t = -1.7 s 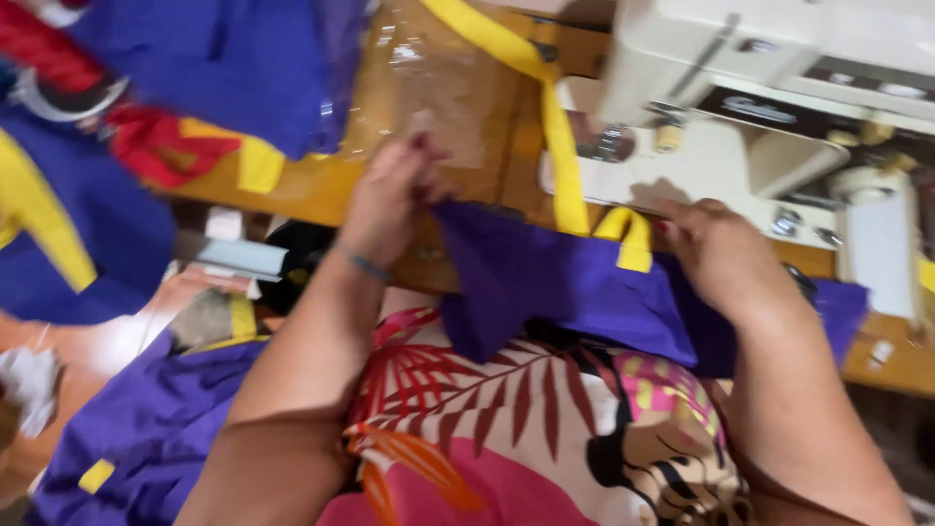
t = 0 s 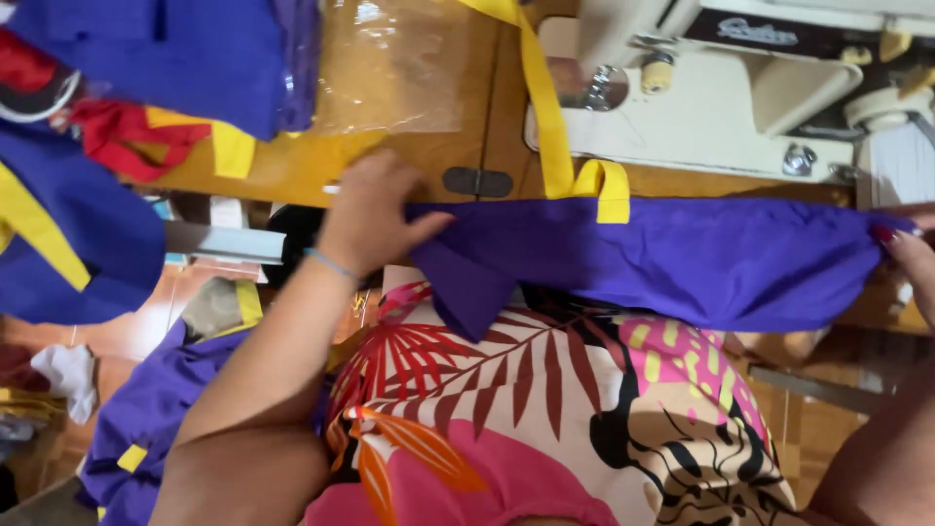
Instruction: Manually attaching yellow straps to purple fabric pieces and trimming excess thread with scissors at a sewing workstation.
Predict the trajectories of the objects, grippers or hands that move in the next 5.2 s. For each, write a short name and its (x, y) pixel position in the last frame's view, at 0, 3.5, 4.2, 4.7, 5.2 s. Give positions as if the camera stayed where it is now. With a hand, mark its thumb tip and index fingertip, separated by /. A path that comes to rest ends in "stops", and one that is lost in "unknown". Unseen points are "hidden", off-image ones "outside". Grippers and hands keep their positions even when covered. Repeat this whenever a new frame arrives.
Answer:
purple fabric piece with yellow straps: (636, 263) (614, 256) (686, 269) (653, 272) (647, 274)
left hand: (452, 219)/(422, 196) (417, 191)/(405, 202) (566, 229)/(578, 235) (588, 238)/(602, 195) (591, 229)/(598, 225)
right hand: (888, 227)/(892, 230) (862, 204)/(863, 194) (550, 283)/(571, 232) (611, 243)/(597, 240) (631, 237)/(636, 227)

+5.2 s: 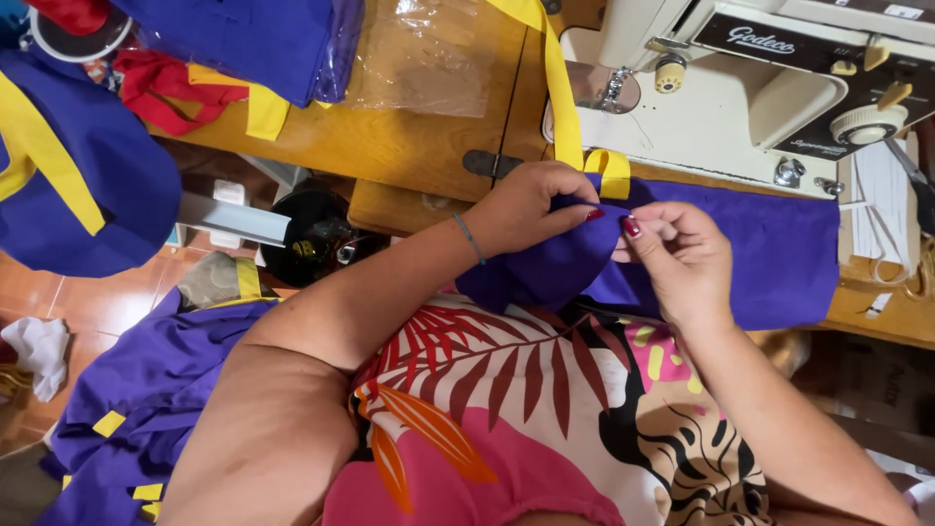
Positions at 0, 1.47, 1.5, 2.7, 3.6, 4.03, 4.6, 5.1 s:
purple fabric piece with yellow straps: (643, 256) (637, 255) (637, 255) (627, 245) (623, 231) stops
left hand: (595, 210)/(602, 207) (591, 206)/(591, 198) (591, 206)/(591, 198) (565, 185)/(557, 187) (550, 193)/(547, 191) stops
right hand: (631, 222)/(635, 214) (624, 226)/(625, 213) (624, 227)/(625, 214) (642, 139)/(646, 129) (638, 67)/(654, 69) (638, 116)/(628, 97) (599, 160)/(602, 114) (609, 130)/(630, 90)

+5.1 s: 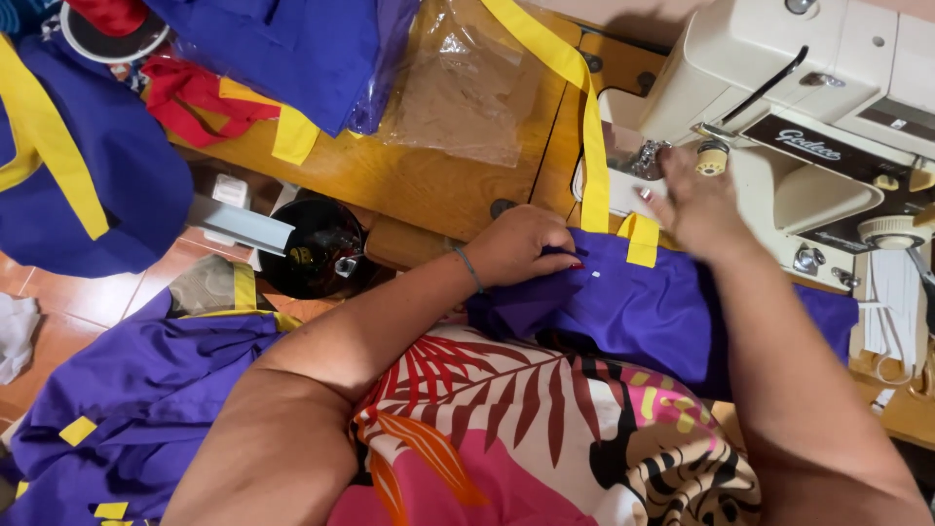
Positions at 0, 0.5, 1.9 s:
purple fabric piece with yellow straps: (650, 307) (660, 316) (581, 268)
left hand: (580, 259)/(575, 255) (573, 232)/(562, 240) (629, 160)/(619, 161)
right hand: (641, 194)/(664, 156) (657, 245)/(660, 215) (602, 278)/(600, 244)

